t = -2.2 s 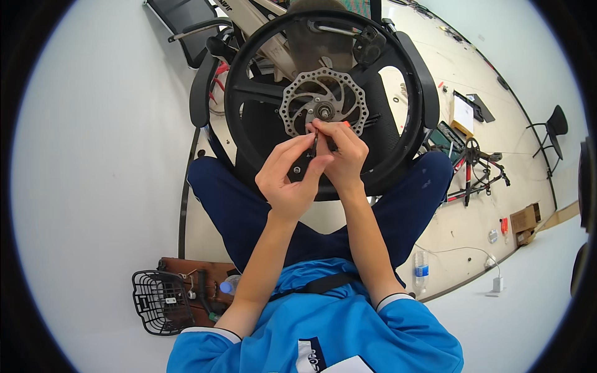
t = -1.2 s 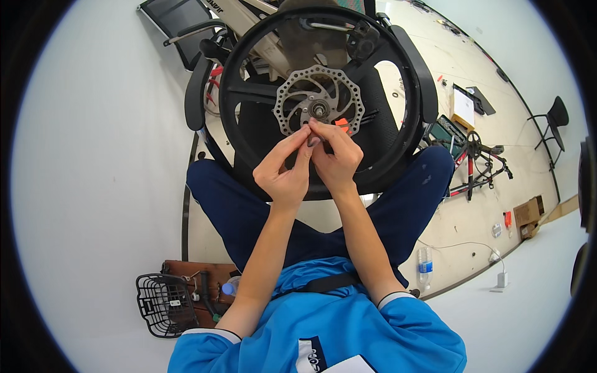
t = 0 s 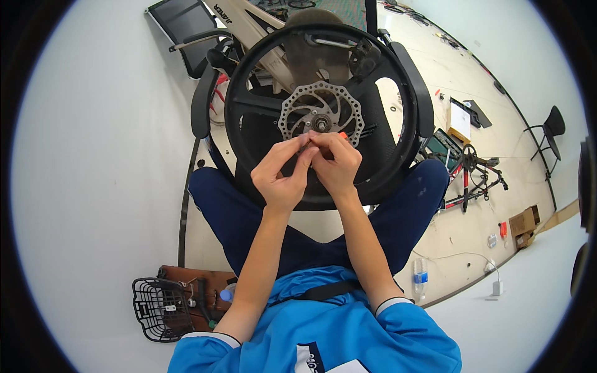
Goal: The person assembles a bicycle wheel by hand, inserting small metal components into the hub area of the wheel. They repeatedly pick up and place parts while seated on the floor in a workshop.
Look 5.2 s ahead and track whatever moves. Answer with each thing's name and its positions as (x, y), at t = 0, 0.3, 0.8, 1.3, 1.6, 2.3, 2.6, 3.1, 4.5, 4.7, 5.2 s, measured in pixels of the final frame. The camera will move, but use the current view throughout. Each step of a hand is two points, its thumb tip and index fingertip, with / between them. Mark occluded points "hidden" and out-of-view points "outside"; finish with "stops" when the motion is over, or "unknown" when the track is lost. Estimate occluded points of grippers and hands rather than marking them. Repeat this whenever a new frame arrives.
black L-shaped hex key: (306, 146) (307, 143) (307, 140) (324, 151) (332, 133) (334, 126) (337, 138) (331, 146) stops
left hand: (308, 146)/(305, 136) (306, 143)/(304, 134) (313, 141)/(308, 133) (304, 152)/(309, 140) (312, 141)/(316, 128) (315, 134)/(312, 133) (317, 138)/(313, 135) (315, 140)/(312, 134) (296, 92)/(299, 116) (296, 92)/(296, 117) (264, 112)/(284, 118)
right hand: (310, 139)/(315, 139) (309, 142)/(313, 129) (315, 139)/(314, 129) (351, 151)/(345, 143) (359, 134)/(352, 125) (357, 123)/(358, 117) (354, 142)/(361, 140) (344, 158)/(350, 158) (337, 163)/(361, 173) (336, 164)/(351, 178) (339, 159)/(350, 180)

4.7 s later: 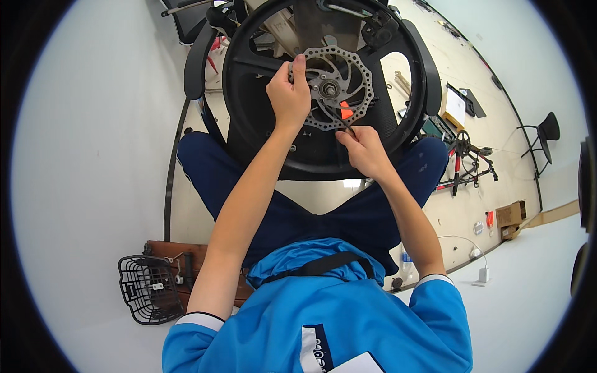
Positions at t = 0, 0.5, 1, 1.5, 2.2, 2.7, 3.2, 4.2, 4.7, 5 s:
black L-shaped hex key: (340, 117) (337, 116) (339, 110) (340, 108) (340, 117) (352, 125) (367, 127) (366, 111) (363, 109) (366, 104)
small silver rotor bolt: (307, 133) (307, 133) hidden hidden hidden (325, 145) (338, 103) stops
left hand: (302, 55)/(299, 81) (264, 74)/(285, 82) (307, 136)/(309, 132) (308, 134)/(310, 131) (312, 140)/(313, 137) (322, 150)/(322, 146) (335, 104)/(335, 99) (332, 99)/(335, 98) stops
right hand: (338, 134)/(352, 149) (342, 128)/(352, 150) (347, 119)/(349, 150) (347, 120)/(346, 145) (350, 128)/(351, 153) (368, 134)/(360, 159) (375, 136)/(366, 157) (346, 110)/(344, 103) (346, 108)/(344, 103) (348, 104)/(347, 97)

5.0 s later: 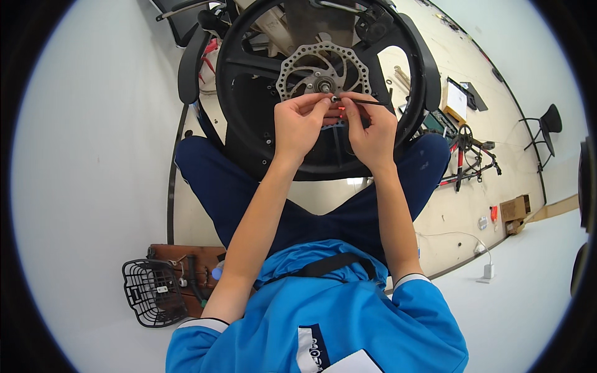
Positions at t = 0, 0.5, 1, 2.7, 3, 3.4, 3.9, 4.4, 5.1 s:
black L-shaped hex key: (363, 102) (358, 114) (354, 117) (349, 117) (345, 111) (358, 116) (362, 114) (355, 116) (350, 99)
right hand: (345, 103)/(343, 96) (340, 110)/(338, 101) (338, 110)/(336, 101) (332, 104)/(345, 109) (338, 106)/(340, 101) (336, 110)/(336, 98) (339, 110)/(337, 97) (338, 110)/(329, 95) (341, 103)/(341, 91)

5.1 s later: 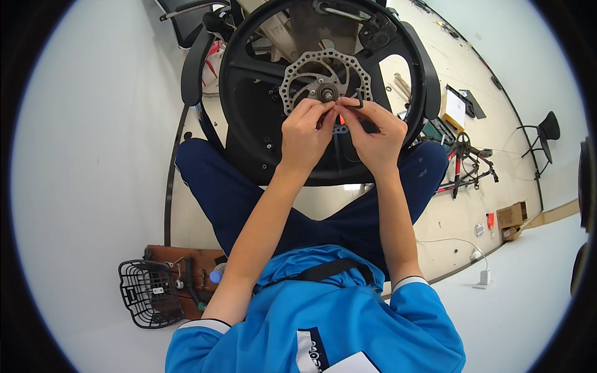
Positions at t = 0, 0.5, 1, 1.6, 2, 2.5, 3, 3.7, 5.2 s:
black L-shaped hex key: (352, 106) (349, 124) (344, 123) (333, 119) (326, 116) (337, 122) (324, 121) (305, 121) (344, 111)
left hand: (334, 110)/(330, 105) (332, 113)/(329, 109) (331, 113)/(333, 105) (331, 113)/(333, 105) (329, 116)/(331, 105) (351, 128)/(338, 138) (299, 123)/(320, 115) (310, 126)/(305, 117) (331, 112)/(332, 102)
right hand: (342, 110)/(343, 98) (346, 117)/(335, 102) (344, 117)/(339, 105) (339, 115)/(335, 102) (346, 119)/(337, 103) (339, 122)/(336, 107) (326, 117)/(333, 111) (317, 121)/(322, 116) (356, 118)/(354, 111)

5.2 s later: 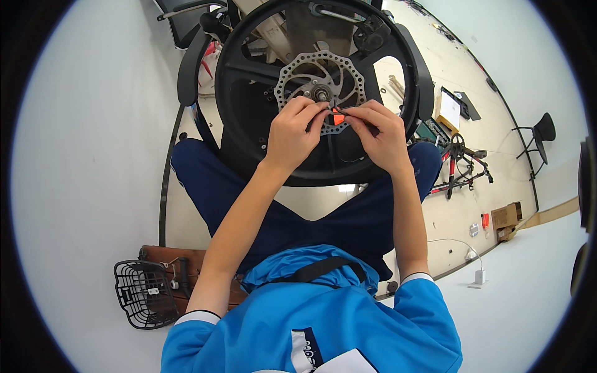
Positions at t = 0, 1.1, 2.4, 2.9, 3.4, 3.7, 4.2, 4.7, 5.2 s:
black L-shaped hex key: (338, 112) (332, 114) (333, 114) (332, 114) (353, 140) (357, 143) (355, 139) (352, 140) (346, 130)
left hand: (325, 112)/(326, 103) (321, 113)/(330, 101) (318, 119)/(320, 111) (309, 123)/(314, 117) (352, 158)/(354, 148) (354, 154)/(353, 144) (349, 140)/(354, 132) (341, 138)/(347, 129) (335, 131)/(337, 118)
right hand: (350, 119)/(348, 112) (332, 125)/(332, 125) (287, 140)/(284, 136) (275, 125)/(272, 121) (334, 131)/(336, 112) (332, 132)/(333, 113) (330, 128)/(332, 112) (344, 148)/(355, 132) (342, 138)/(360, 149)

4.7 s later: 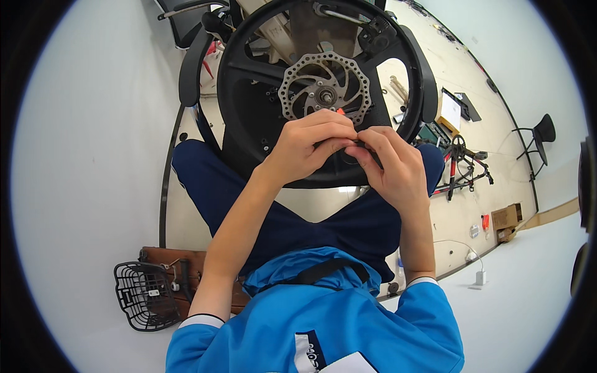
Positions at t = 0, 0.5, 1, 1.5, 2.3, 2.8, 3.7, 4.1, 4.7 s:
black L-shaped hex key: (357, 142) (351, 132) (345, 136) (342, 136) (346, 126) (349, 127) (347, 129) (343, 127) (346, 135)
left hand: (346, 140)/(353, 131) (340, 132)/(342, 120) (341, 128)/(339, 119) (342, 131)/(340, 122) (336, 121)/(336, 115) (337, 120)/(338, 115) (334, 122)/(342, 111) (334, 128)/(345, 111) (332, 123)/(338, 114)
right hand: (349, 150)/(361, 134) (348, 140)/(365, 151) (337, 136)/(351, 150) (326, 141)/(349, 146) (351, 134)/(364, 136) (343, 133)/(355, 148) (351, 134)/(358, 139) (341, 133)/(352, 132) (355, 134)/(353, 142)

